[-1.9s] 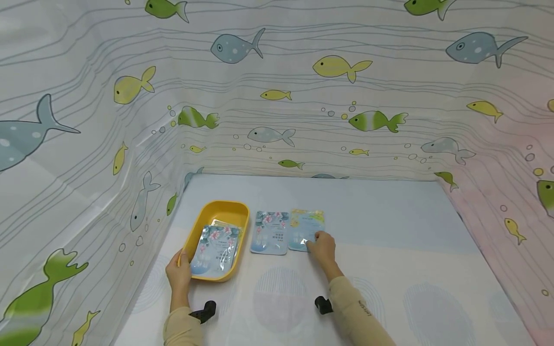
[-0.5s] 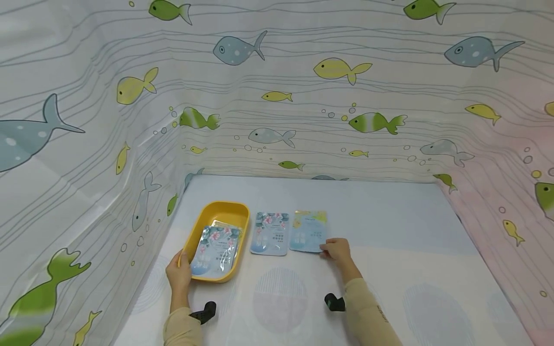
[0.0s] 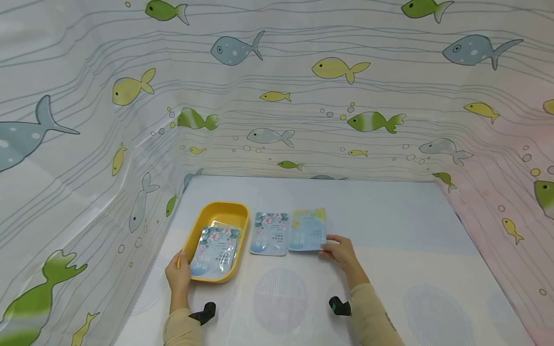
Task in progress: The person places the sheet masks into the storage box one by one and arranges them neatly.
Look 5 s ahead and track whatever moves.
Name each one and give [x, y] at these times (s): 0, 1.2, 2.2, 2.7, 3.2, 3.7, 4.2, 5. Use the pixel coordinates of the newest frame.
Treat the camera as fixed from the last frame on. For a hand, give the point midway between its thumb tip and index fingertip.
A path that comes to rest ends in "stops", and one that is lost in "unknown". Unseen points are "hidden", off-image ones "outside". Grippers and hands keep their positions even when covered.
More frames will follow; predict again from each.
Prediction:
light blue sheet mask packet with yellow top: [308, 230] [281, 221] [244, 230] [234, 237] [228, 239] [225, 241] [222, 242] [216, 248]
right hand: [319, 243] [293, 234] [255, 241] [242, 246] [235, 252] [233, 255] [228, 255] [227, 256]

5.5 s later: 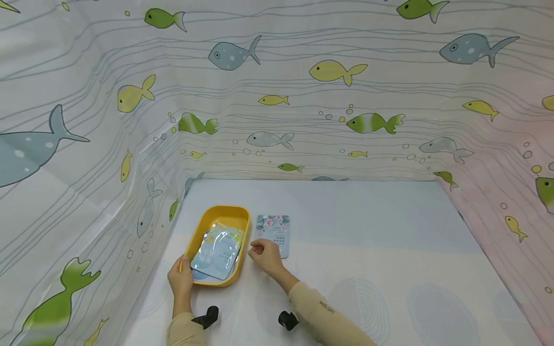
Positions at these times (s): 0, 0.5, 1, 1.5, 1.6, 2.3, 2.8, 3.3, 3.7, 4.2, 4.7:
blue sheet mask packet with pink flowers: [273, 235] [273, 235] [273, 235] [273, 235] [272, 236] [271, 237] [271, 237] [272, 229] [269, 227] [252, 232] [237, 242]
right hand: [245, 251] [267, 243] [279, 247] [279, 248] [280, 248] [280, 251] [281, 248] [282, 243] [280, 239] [263, 244] [246, 251]

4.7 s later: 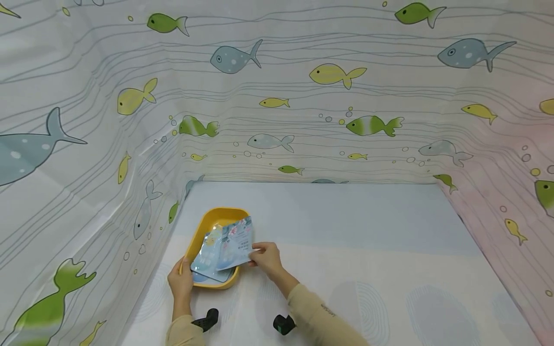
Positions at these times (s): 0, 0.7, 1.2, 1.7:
blue sheet mask packet with pink flowers: [235, 244] [219, 253] stops
right hand: [245, 253] [232, 262] [251, 259] [263, 258]

